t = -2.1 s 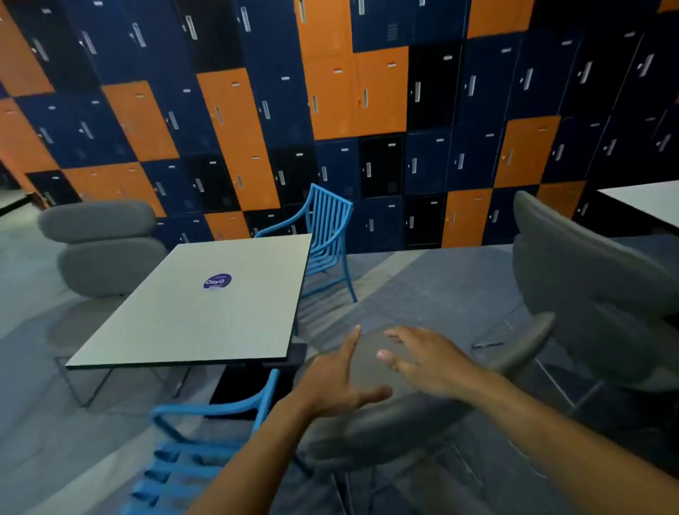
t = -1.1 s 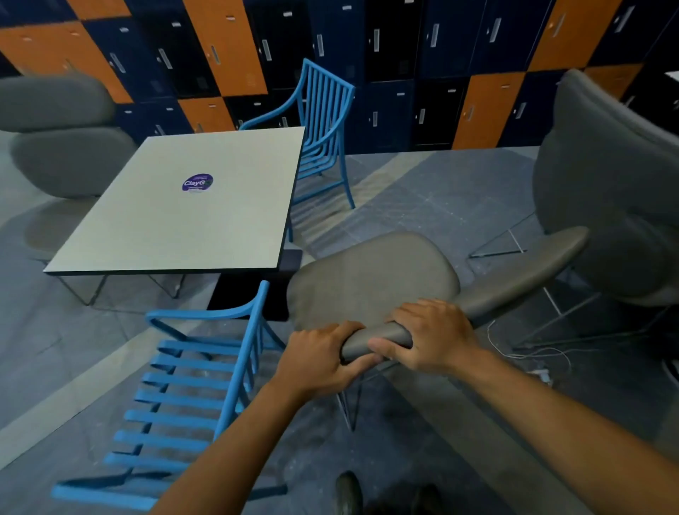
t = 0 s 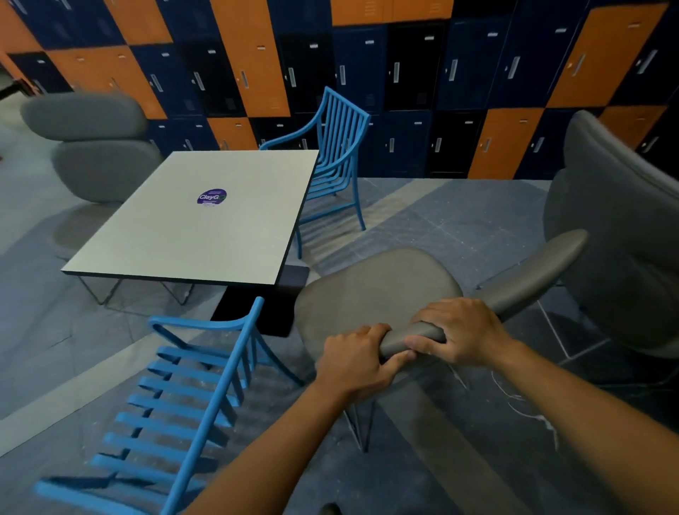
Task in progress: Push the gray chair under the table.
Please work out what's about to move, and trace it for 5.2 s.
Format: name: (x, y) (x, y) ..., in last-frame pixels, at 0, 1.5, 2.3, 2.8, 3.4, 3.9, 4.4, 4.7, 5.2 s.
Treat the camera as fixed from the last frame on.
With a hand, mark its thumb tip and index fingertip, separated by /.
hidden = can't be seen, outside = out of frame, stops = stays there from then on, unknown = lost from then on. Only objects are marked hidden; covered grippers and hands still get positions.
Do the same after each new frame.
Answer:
gray padded high-back chair: (414, 310) (442, 278) (458, 216) (477, 213) (522, 227) (535, 251) (567, 256) (554, 243) (514, 210)
left hand: (411, 351)/(388, 330) (523, 266)/(505, 248) (517, 202)/(509, 185) (512, 244)/(472, 227) (501, 263)/(468, 256) (543, 284)/(515, 277) (582, 283)/(538, 280) (573, 272)/(537, 264) (526, 243)/(491, 236)
right hand: (409, 338)/(416, 322) (523, 239)/(551, 242) (516, 176)/(533, 174) (512, 182)/(545, 162) (480, 238)/(475, 248) (525, 260)/(522, 265) (558, 253)/(551, 226) (542, 233)/(575, 214) (497, 213)/(532, 191)

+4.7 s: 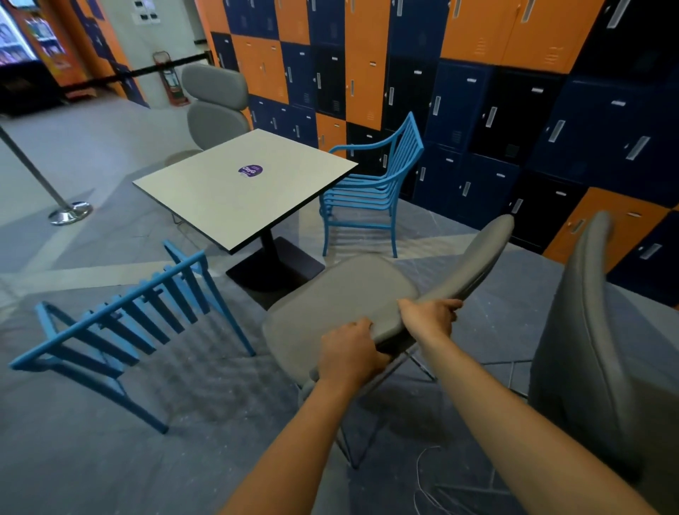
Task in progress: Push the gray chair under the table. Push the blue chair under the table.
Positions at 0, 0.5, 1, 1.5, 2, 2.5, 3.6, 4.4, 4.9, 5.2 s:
gray padded high-back chair: (377, 308) (376, 267) (372, 233) (371, 214) (377, 206) (378, 199) (366, 205) (344, 222) (368, 271) (368, 271)
left hand: (389, 348)/(369, 324) (378, 301)/(359, 281) (389, 257)/(371, 251) (390, 235)/(368, 236) (382, 227)/(361, 224) (385, 218)/(364, 217) (380, 217)/(362, 212) (296, 295)/(275, 286) (159, 308)/(143, 298) (124, 306)/(113, 297)
right hand: (399, 300)/(462, 303) (386, 265)/(443, 263) (392, 228)/(431, 224) (388, 215)/(427, 208) (380, 206)/(424, 201) (384, 199)/(424, 192) (380, 199)/(422, 186) (292, 252)/(304, 250) (177, 285)/(185, 276) (148, 285)/(151, 271)

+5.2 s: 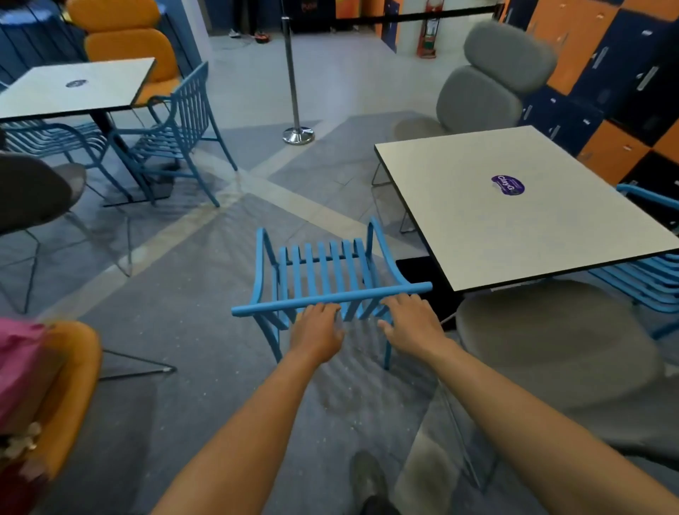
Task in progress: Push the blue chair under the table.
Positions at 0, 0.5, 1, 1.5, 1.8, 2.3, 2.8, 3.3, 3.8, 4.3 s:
blue slatted armchair: (327, 287) (323, 280) (320, 282) (310, 303) (307, 312) (306, 322) (308, 322) (305, 303) (296, 271) (300, 257)
left hand: (344, 327)/(337, 305) (346, 299)/(350, 288) (330, 301)/(341, 290) (290, 330)/(305, 322) (261, 345)/(277, 340) (227, 327)/(200, 316) (222, 320)/(199, 325) (216, 282)/(195, 284) (222, 242)/(205, 238) (232, 212)/(217, 209)
right hand: (379, 320)/(384, 299) (370, 295)/(373, 286) (370, 298)/(370, 292) (334, 339)/(338, 337) (302, 362)/(309, 362) (284, 375)/(299, 375) (271, 369)/(291, 364) (248, 330)/(267, 332) (231, 281)/(250, 288) (230, 248)/(250, 259)

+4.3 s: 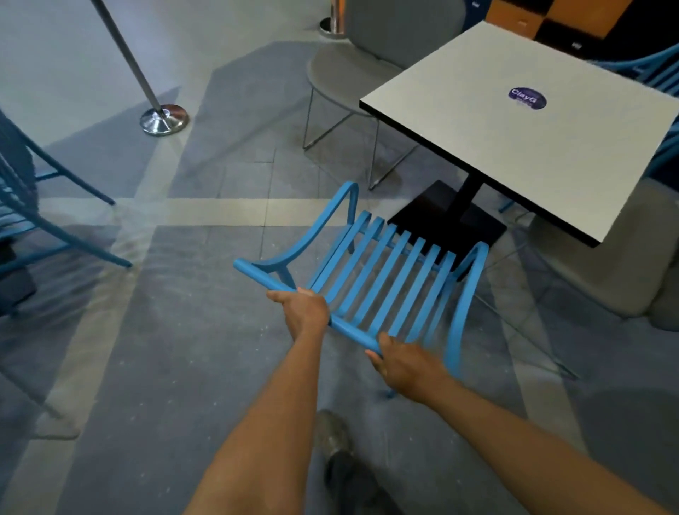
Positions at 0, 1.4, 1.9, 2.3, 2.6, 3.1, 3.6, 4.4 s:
blue slatted armchair: (384, 289) (339, 234) (338, 227) (350, 221) (360, 220) (383, 208) (394, 204) (394, 210)
left hand: (299, 290)/(264, 296) (297, 270)/(305, 265) (297, 264)/(307, 260) (307, 256)/(319, 252) (322, 252)/(333, 248) (347, 240)/(359, 235) (354, 235)/(364, 231) (354, 235)/(362, 230)
right hand: (366, 350)/(380, 341) (328, 301)/(349, 306) (327, 292)/(345, 300) (335, 282)/(355, 289) (351, 280)/(370, 282) (376, 264)/(393, 269) (381, 257)/(397, 261) (381, 260)/(395, 267)

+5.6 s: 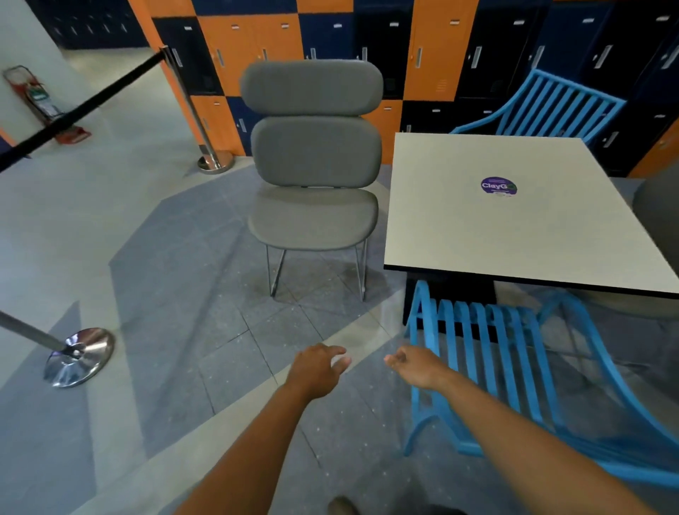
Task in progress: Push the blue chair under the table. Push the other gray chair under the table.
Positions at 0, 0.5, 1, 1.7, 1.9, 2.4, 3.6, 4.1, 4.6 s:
gray padded high-back chair: (315, 170) (315, 170) (315, 170) (315, 170) (315, 170) (325, 160) (314, 172) (298, 167) (280, 162)
left hand: (348, 358)/(344, 351) (283, 274)/(280, 273) (235, 186)/(237, 185) (206, 107)/(211, 104) (214, 96)/(219, 91) (243, 75)/(247, 56) (246, 77)/(250, 74) (215, 81)/(220, 79) (186, 84)/(191, 88)
right hand: (385, 357)/(394, 363) (305, 269)/(312, 275) (258, 170)/(264, 173) (236, 95)/(247, 98) (240, 79)/(253, 81) (252, 50)/(283, 53) (259, 69)/(277, 68) (226, 73)/(246, 69) (195, 77)/(213, 71)

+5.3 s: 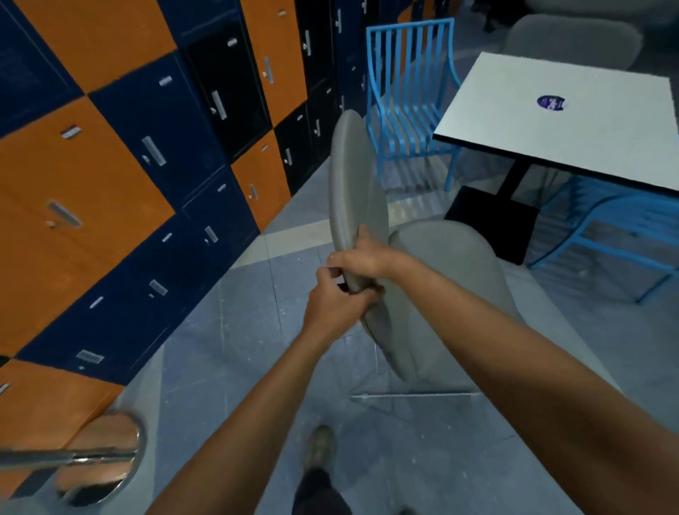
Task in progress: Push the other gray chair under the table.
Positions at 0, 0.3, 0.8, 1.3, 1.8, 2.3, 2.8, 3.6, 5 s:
gray padded high-back chair: (408, 276) (401, 262) (400, 269) (403, 291) (400, 298) (393, 267) (393, 267) (384, 284) (389, 306)
left hand: (377, 288)/(345, 275) (315, 180)/(318, 176) (352, 197)/(330, 154) (354, 245)/(335, 189) (352, 260)/(336, 202) (346, 201)/(332, 158) (338, 181)/(337, 188) (395, 382)/(410, 383) unknown
right hand: (327, 260)/(357, 232) (325, 227)/(351, 221) (329, 240)/(347, 225) (334, 301)/(345, 278) (334, 318)/(354, 290) (327, 242)/(343, 226) (371, 234)/(372, 253) (459, 364)/(458, 383) (463, 380)/(458, 387)

